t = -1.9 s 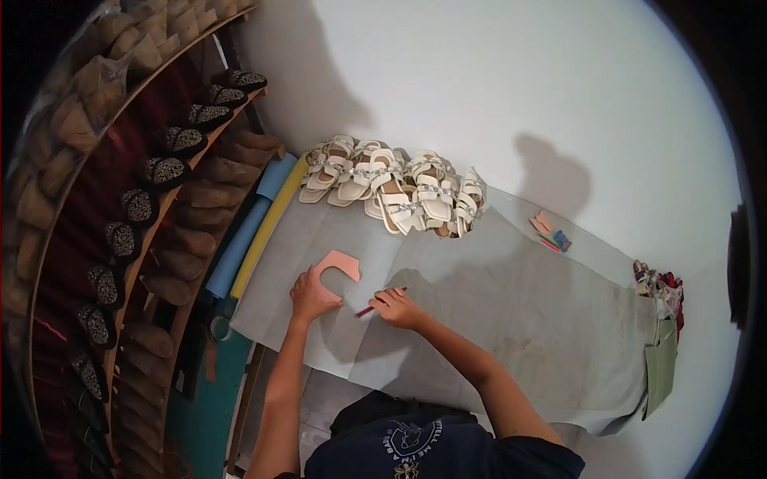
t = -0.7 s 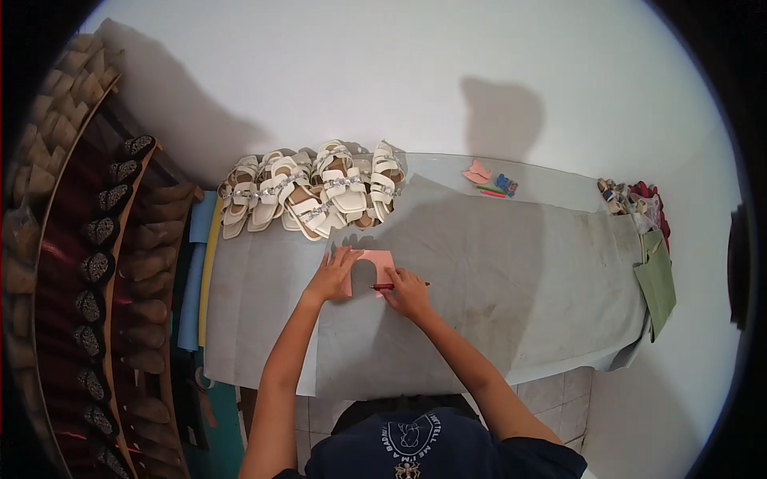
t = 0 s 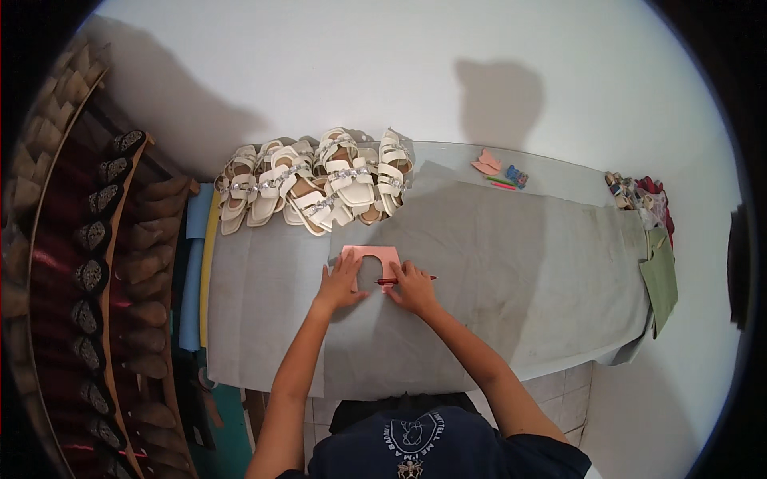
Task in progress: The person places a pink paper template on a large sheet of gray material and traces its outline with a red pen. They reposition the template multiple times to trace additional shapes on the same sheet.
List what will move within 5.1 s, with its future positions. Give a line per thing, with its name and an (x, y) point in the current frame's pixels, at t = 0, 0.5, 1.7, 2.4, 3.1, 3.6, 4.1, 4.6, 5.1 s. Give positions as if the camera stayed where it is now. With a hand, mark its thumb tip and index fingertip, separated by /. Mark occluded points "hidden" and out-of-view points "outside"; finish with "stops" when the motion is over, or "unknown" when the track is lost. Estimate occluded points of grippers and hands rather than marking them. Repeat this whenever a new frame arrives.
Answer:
pink arch-shaped paper template: (373, 253) (371, 256) (373, 254) (372, 253) (371, 254) (387, 256) stops
red pen: (401, 280) (397, 282) (391, 272) (388, 280) (392, 246) (348, 241) (342, 252) (341, 259) (337, 256)
left hand: (364, 298)/(358, 260) (367, 289)/(358, 262) (363, 278)/(363, 253) (361, 277)/(363, 251) (387, 278)/(366, 258) (392, 282)/(372, 262) stops
right hand: (386, 290)/(393, 262) (384, 287)/(395, 263) (384, 277)/(382, 253) (383, 284)/(382, 257) (374, 241)/(374, 232) (329, 265)/(345, 263) (332, 274)/(345, 269) stops

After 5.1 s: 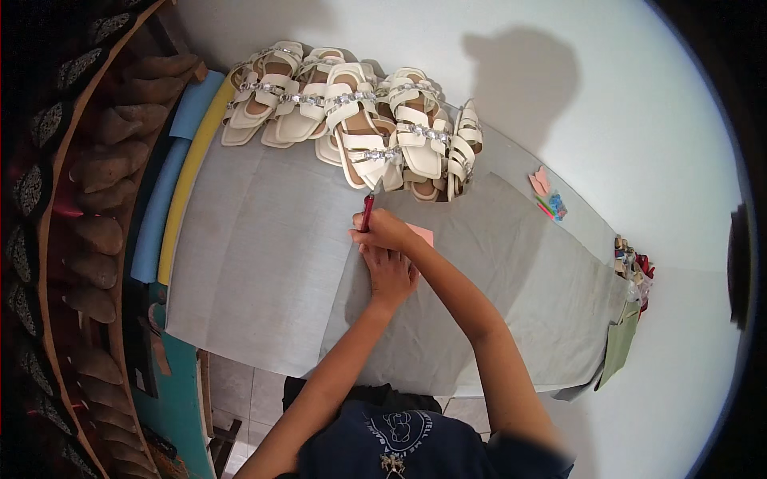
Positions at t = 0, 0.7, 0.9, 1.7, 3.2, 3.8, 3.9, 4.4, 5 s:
pink arch-shaped paper template: (419, 235) (402, 236) stops
red pen: (366, 217) (373, 201) (374, 196) (374, 191) (386, 191) (390, 192) (391, 195) (395, 201) (391, 194)
right hand: (354, 236)/(370, 230) (358, 222)/(374, 217) (361, 218)/(376, 214) (362, 210)/(378, 208) (369, 202)/(383, 202) (371, 200)/(384, 202) (371, 201)/(384, 202) (377, 206)/(392, 209) (371, 202)/(386, 204)

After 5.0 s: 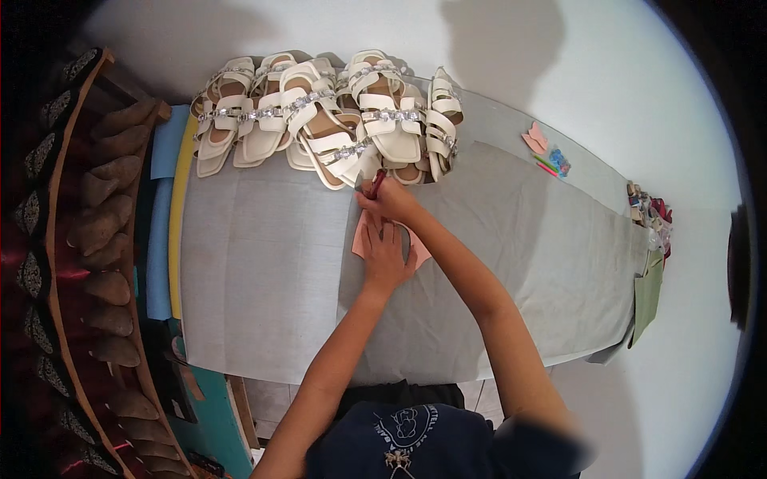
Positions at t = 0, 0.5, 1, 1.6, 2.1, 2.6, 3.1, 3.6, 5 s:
red pen: (375, 186) (379, 191) (382, 192) (384, 195) (415, 197) (400, 196) (426, 194) (415, 195) (434, 194)
left hand: (411, 248)/(392, 221) (411, 248)/(391, 221) (410, 248)/(391, 220) (410, 248)/(402, 224) (409, 246)/(403, 220) (409, 247)/(402, 220) (407, 246)/(404, 217) (412, 243)/(401, 220) (410, 242)/(412, 220)
right hand: (356, 199)/(372, 197) (361, 201)/(376, 199) (362, 201)/(378, 200) (367, 202)/(387, 205) (391, 204)/(406, 204) (382, 203)/(398, 205) (402, 203)/(419, 206) (395, 203)/(411, 204) (412, 202)/(427, 207)

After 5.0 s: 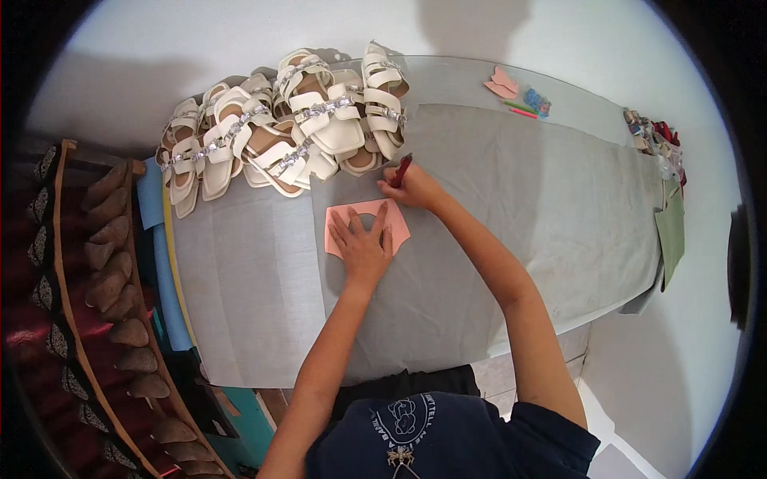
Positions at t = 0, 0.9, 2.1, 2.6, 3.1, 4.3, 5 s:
red pen: (400, 172) (416, 173) (426, 198) (421, 187) (440, 217) (432, 205) (439, 218)
right hand: (379, 187)/(397, 187) (389, 185)/(404, 186) (398, 192)/(412, 199) (395, 186)/(411, 194) (407, 210)/(422, 217) (404, 201)/(418, 210) (411, 212)/(425, 224)

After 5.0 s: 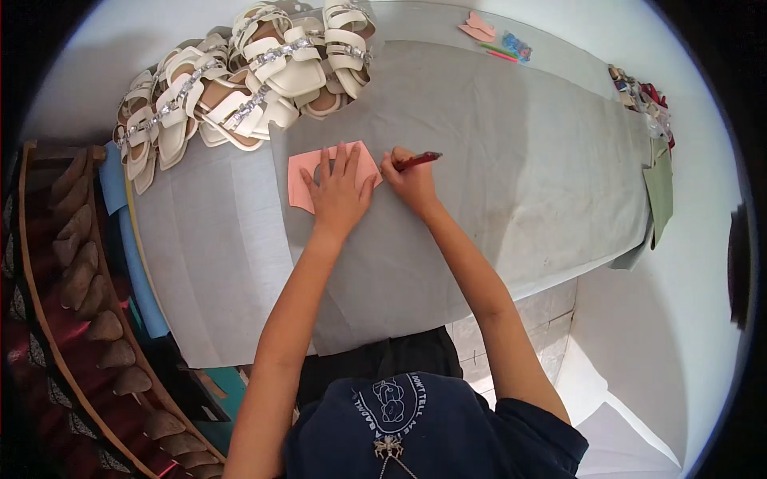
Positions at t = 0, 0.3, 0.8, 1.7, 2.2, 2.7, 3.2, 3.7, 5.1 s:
red pen: (415, 162) (414, 167) (419, 170) (415, 198) (418, 199) stops
left hand: (372, 177)/(356, 145) (373, 177)/(355, 145) (374, 177)/(355, 144) (373, 182)/(355, 144) (376, 180)/(356, 145) (376, 182)/(357, 144) (376, 180)/(357, 144) (361, 187)/(373, 170) (357, 197)/(377, 181)
right hand: (383, 157)/(399, 169) (383, 160)/(399, 171) (386, 162)/(400, 174) (388, 169)/(401, 184) (392, 170)/(402, 187) (392, 172)/(402, 189) (388, 174)/(399, 191) (391, 173)/(401, 190) (380, 182)/(395, 195)

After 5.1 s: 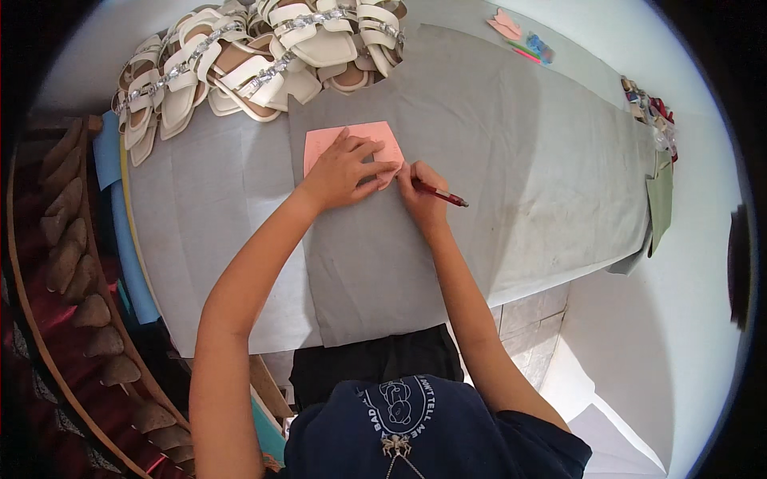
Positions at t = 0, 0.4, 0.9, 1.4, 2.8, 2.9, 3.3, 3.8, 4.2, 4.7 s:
red pen: (437, 193) (437, 195) (453, 199) (433, 204) (421, 212) (421, 213) (414, 219) (410, 225) stops
right hand: (401, 167)/(415, 181) (400, 169)/(412, 182) (414, 172)/(422, 179) (410, 183)/(422, 182) (399, 191)/(413, 195) (398, 193)/(412, 197) (397, 196)/(409, 199) (393, 200)/(406, 204) (388, 203)/(402, 206) (387, 203)/(400, 207)

